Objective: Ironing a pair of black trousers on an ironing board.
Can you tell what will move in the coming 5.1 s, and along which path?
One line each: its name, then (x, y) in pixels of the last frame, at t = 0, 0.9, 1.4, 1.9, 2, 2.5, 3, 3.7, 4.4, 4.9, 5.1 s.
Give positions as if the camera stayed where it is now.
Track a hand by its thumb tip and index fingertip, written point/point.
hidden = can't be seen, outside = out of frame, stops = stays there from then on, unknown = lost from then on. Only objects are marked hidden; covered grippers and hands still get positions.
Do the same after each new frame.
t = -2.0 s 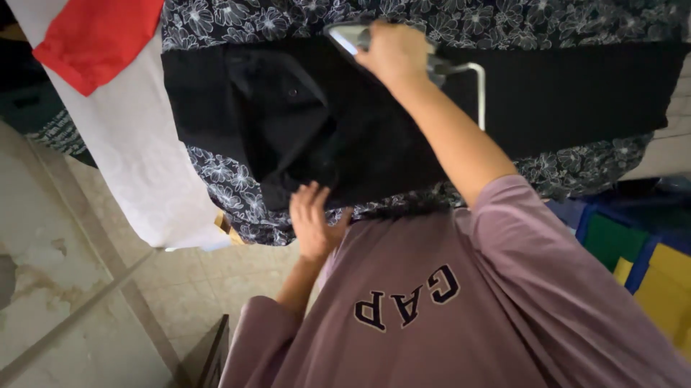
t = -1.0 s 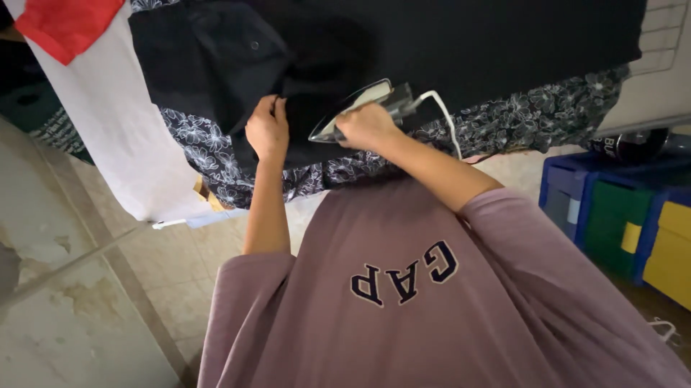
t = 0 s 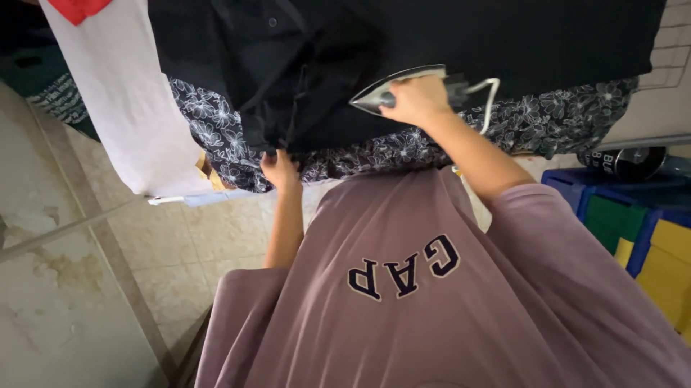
grey clothes iron: (408, 92) (488, 68) outside (528, 6) (563, 10) (668, 27) outside (603, 71) (678, 144) outside outside
black trousers: (389, 48) (398, 44) (399, 43) (396, 60) (392, 63) (398, 77) (403, 63) (412, 39) (471, 58) (464, 76) (460, 80)
left hand: (281, 146)/(269, 149) (277, 136)/(276, 139) (281, 139)/(275, 138) (220, 130)/(238, 130) (216, 112)/(238, 113) (189, 100)/(198, 91) (251, 96)/(205, 94) (231, 46)/(217, 47) (580, 84)/(594, 62) (574, 67)/(572, 20) (592, 74)/(572, 43)
right hand: (384, 107)/(398, 92) (457, 77)/(480, 65) outside outside outside outside outside (624, 50)/(637, 60) outside outside outside

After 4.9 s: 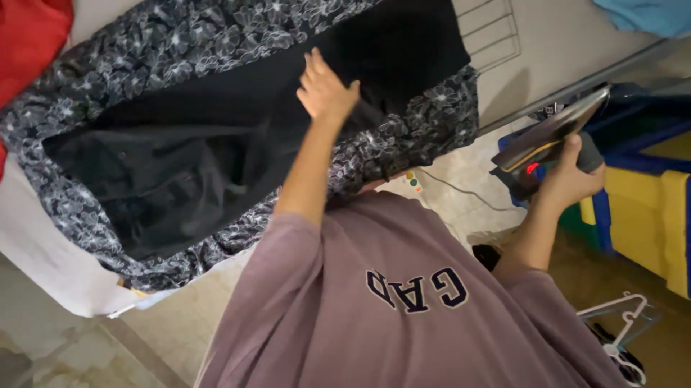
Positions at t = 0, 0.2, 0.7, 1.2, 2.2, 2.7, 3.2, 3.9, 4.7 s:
grey clothes iron: (548, 149) (563, 145) (581, 125) (570, 100) (552, 98) (528, 84) (478, 105) (358, 122) (408, 37)
black trousers: (270, 124) (270, 128) (275, 108) (261, 103) (261, 91) (290, 108) (278, 112) (298, 91) (268, 117)
left hand: (354, 80)/(320, 46) (370, 79)/(345, 59) outside (431, 59)/(434, 28) outside (307, 50)/(298, 39) (180, 110)/(137, 119) (120, 155)/(121, 166) (92, 196)/(92, 218)
right hand: (574, 137)/(577, 141) (574, 131)/(579, 135) (584, 132)/(586, 137) (569, 119)/(569, 127) (560, 125)/(559, 132) (543, 102)/(547, 114) (511, 101)/(521, 105) (442, 91)/(451, 95) (473, 37)/(488, 38)

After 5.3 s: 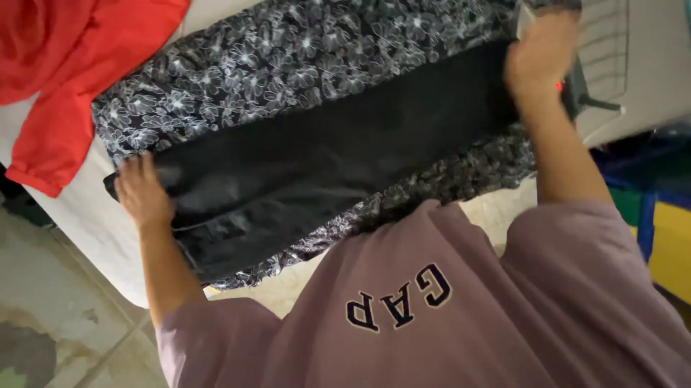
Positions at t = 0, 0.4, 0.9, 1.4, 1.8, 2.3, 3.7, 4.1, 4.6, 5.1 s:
grey clothes iron: (551, 65) (515, 83) (515, 83) (515, 83) (515, 83) (543, 83) outside outside outside (629, 166)
black trousers: (324, 156) (327, 152) (310, 164) (292, 106) (299, 120) (280, 160) (379, 142) (384, 131) stops
left hand: (160, 185)/(139, 157) (132, 198)/(127, 182) (82, 226)/(85, 220) unknown
right hand: (510, 42)/(531, 25) (487, 66)/(491, 66) (507, 89)/(513, 89) (564, 75)/(565, 72) (510, 122)/(511, 116) (493, 74)/(529, 66) outside outside (656, 188)/(667, 182) (589, 153)/(601, 145)

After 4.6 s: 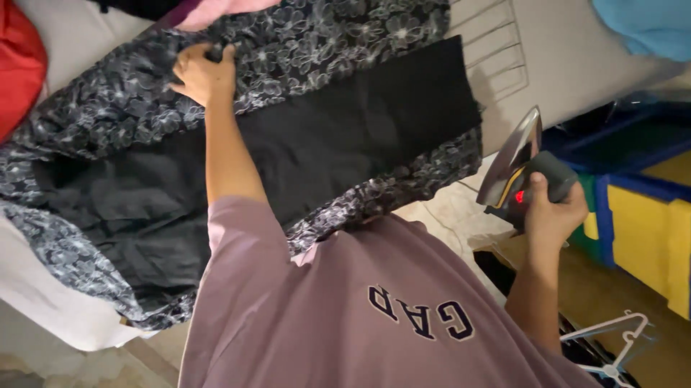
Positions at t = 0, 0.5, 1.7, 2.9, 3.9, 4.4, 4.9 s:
grey clothes iron: (524, 172) (388, 208) (360, 253) (371, 246) (345, 242) (285, 200) (329, 143)
black trousers: (270, 156) (270, 156) (289, 171) (278, 168) (288, 174) (293, 166) (285, 179)
left hand: (223, 44)/(200, 44) (194, 121)/(142, 128) (120, 253)/(69, 243) (131, 264)/(108, 253) (105, 255)/(107, 238) (131, 231)/(121, 244) (120, 238)/(109, 242)
right hand: (536, 173)/(546, 165) (468, 149)/(477, 139) (454, 151)/(459, 140) (451, 167)/(456, 159) (437, 163)/(438, 150) (377, 123)/(389, 112) (371, 100)/(388, 93)

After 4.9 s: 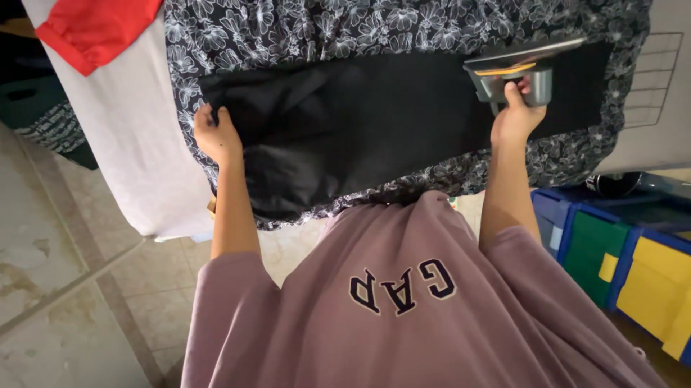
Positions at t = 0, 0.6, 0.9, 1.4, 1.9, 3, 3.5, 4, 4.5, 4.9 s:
grey clothes iron: (520, 73) (504, 72) (480, 96) (480, 96) (480, 96) (480, 96) (480, 96) (543, 143) (572, 150) (507, 150)
black trousers: (389, 121) (381, 112) (384, 110) (386, 120) (381, 115) (384, 122) (393, 139) (417, 145) (410, 137) (402, 155)
left hand: (222, 105)/(209, 104) (211, 96)/(210, 99) (211, 97)/(211, 99) (223, 106)/(207, 93) (214, 99)/(186, 92) (207, 68)/(197, 78) (210, 168)/(199, 177) (264, 222)/(266, 220) (257, 222)/(250, 219) (322, 187)/(270, 172)
right hand: (508, 81)/(527, 81) (499, 93)/(519, 81) (486, 121)/(501, 117) (222, 95)/(212, 83) (215, 88)/(210, 82) (220, 75)/(220, 68) (423, 193)/(452, 185) (551, 156)/(557, 151) (587, 127)/(599, 124) (473, 134)/(498, 132)

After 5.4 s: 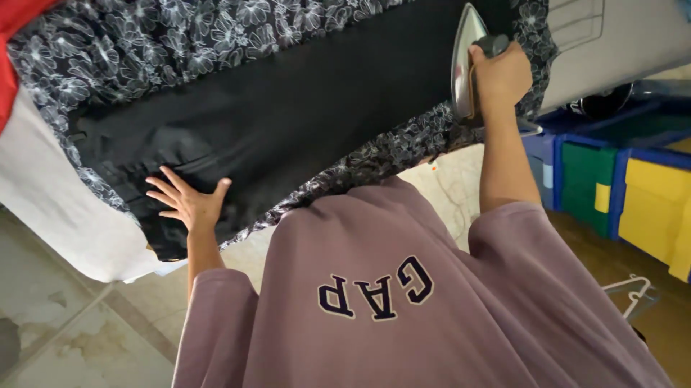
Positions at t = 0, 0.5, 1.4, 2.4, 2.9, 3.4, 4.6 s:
grey clothes iron: (477, 67) (384, 76) (356, 119) (355, 122) (410, 92) (332, 63) (434, 0)
black trousers: (297, 124) (297, 124) (280, 118) (288, 114) (277, 120) stops
left hand: (229, 182)/(159, 170) (219, 140)/(142, 130) (187, 231)/(205, 234) (195, 229)/(208, 226) (201, 179)/(165, 190) (230, 110)/(185, 89) (224, 107)/(177, 89)
right hand: (468, 51)/(498, 57) (370, 68)/(389, 62) (354, 140)/(357, 130) (356, 149)/(356, 132) (396, 109)/(413, 92) (314, 62)/(331, 49) (415, 17)/outside

